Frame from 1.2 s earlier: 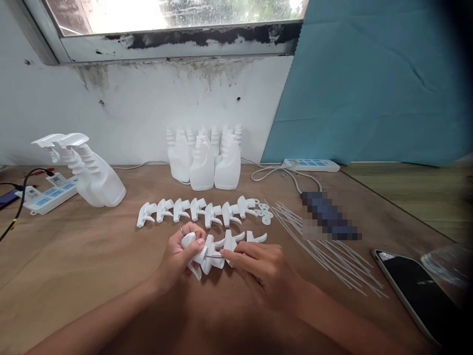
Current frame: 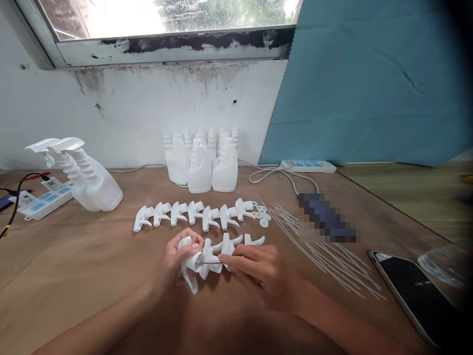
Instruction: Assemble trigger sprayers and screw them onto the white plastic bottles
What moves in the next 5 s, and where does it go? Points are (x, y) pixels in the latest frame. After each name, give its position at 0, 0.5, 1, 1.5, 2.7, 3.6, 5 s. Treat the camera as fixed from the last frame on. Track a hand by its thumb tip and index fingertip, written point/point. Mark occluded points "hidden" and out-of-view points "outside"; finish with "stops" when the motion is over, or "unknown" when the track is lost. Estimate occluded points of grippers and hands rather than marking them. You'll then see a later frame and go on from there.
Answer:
white trigger sprayer head: (190, 259) (190, 261) (191, 261) (194, 259) (168, 240) (163, 247) (163, 247)
clear-handled screwdriver: (220, 262) (218, 264) (218, 266) (211, 265) hidden (275, 216) hidden
white plastic bottle: (101, 186) (101, 186) (101, 186) (101, 186) (101, 186) (101, 186) (202, 223)
white trigger sprayer head: (70, 146) (70, 146) (70, 146) (70, 146) (70, 146) (70, 146) (276, 238)
left hand: (202, 243)/(194, 249) (202, 245)/(195, 249) (203, 245)/(196, 250) (199, 241)/(202, 250) (168, 243)/(167, 241) (94, 195)/(79, 197) (171, 232)/(177, 246)
right hand: (235, 266)/(219, 261) (237, 272)/(219, 264) (236, 268)/(218, 265) (229, 279)/(211, 255) (278, 221)/(263, 203) (276, 218)/(264, 204) (256, 232)/(255, 231)

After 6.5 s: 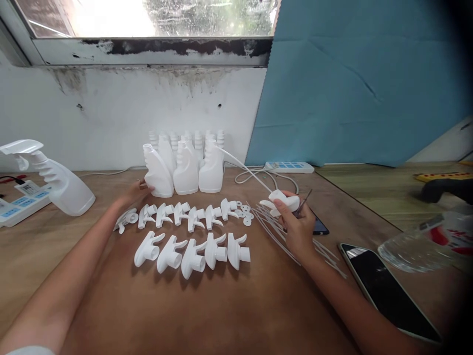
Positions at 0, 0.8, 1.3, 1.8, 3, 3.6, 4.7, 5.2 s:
clear-handled screwdriver: (302, 205) (278, 208) (274, 207) hidden (238, 320) hidden (199, 269) (196, 287)
white trigger sprayer head: (283, 202) (256, 219) (252, 219) (243, 218) (191, 300) (174, 321) (169, 281) (166, 288)
thin translucent dip tube: (244, 166) (226, 177) (225, 177) (267, 169) (258, 228) hidden hidden hidden
left hand: (155, 185)/(151, 180) (126, 207)/(133, 210) (120, 205)/(131, 211) (117, 204)/(127, 206) (204, 306)/(203, 299) (188, 314)/(191, 304) (169, 275)/(173, 273) (174, 277)/(176, 273)
right hand: (276, 200)/(280, 194) (257, 209)/(258, 207) (256, 211)/(257, 209) (255, 212)/(264, 220) (222, 297)/(221, 289) unknown

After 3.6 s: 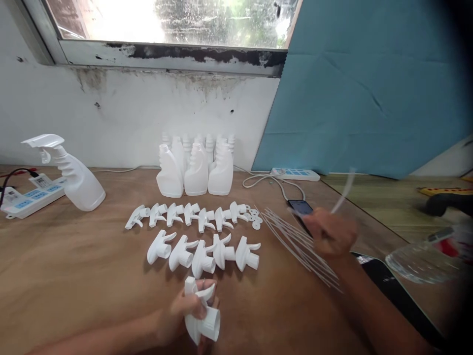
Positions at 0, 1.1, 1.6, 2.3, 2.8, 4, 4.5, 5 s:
clear-handled screwdriver: hidden (221, 265) (218, 282) (215, 292) (222, 298) (210, 293) hidden hidden
white trigger sprayer head: (200, 314) (189, 276) (186, 283) (180, 282) (188, 290) (179, 282) (182, 285) (139, 217)
left hand: (208, 309)/(209, 300) (190, 270)/(193, 269) (192, 273)/(193, 270) (185, 270)/(187, 268) (194, 279)/(196, 275) (184, 270)/(187, 268) (187, 271)/(188, 271) (151, 218)/(149, 215)

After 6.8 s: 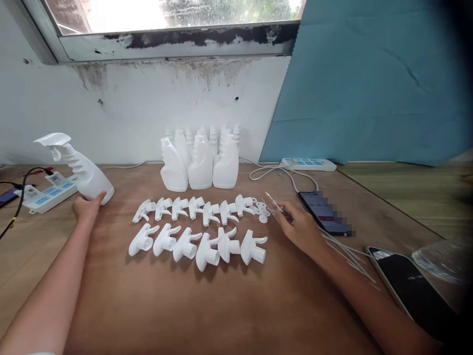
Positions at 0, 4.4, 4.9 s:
white trigger sprayer head: hidden (234, 309) (231, 332)

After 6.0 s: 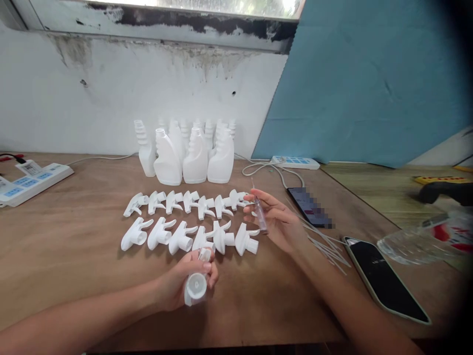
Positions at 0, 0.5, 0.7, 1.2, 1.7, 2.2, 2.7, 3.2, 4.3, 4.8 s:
clear-handled screwdriver: (259, 212) (262, 269) (254, 280) (250, 271) (249, 264) (248, 274) (254, 270) (268, 264) (280, 211) (266, 219)
white trigger sprayer head: (197, 282) (199, 276) (197, 269) (198, 266) (202, 276) (203, 279) (206, 279) (207, 281) (205, 280) (204, 278)
small white gasket ring: hidden hidden hidden hidden hidden hidden (211, 282) (223, 269) hidden hidden
left hand: (210, 265)/(207, 265) (206, 251)/(201, 258) (203, 247)/(195, 253) (203, 248)/(193, 251) (212, 259)/(206, 265) (213, 257)/(213, 268) (217, 260)/(213, 262) (217, 261)/(212, 261) (216, 262)/(208, 261) (215, 261)/(207, 260)
right hand: (260, 208)/(250, 195) (249, 276)/(242, 281) (235, 273)/(223, 279) (229, 261)/(224, 270) (231, 260)/(227, 272) (217, 292)/(222, 282) (221, 289)/(228, 281) (225, 270)/(242, 268) (271, 208)/(271, 206) (270, 217)/(262, 215)

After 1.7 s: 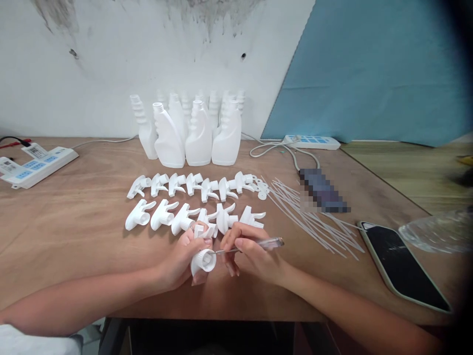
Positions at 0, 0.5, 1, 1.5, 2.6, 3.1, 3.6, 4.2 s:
clear-handled screwdriver: (253, 247) (250, 256) (258, 253) (274, 248) (290, 194) (274, 202) (284, 196) (279, 200)
small white gasket ring: hidden hidden (212, 262) (224, 251) hidden hidden hidden hidden
right hand: (233, 243)/(228, 254) (217, 273)/(223, 263) (222, 270)/(230, 263) (227, 252)/(245, 251) (280, 190)/(280, 188) (279, 200)/(270, 197) (289, 195)/(283, 196) (274, 195)/(281, 201)

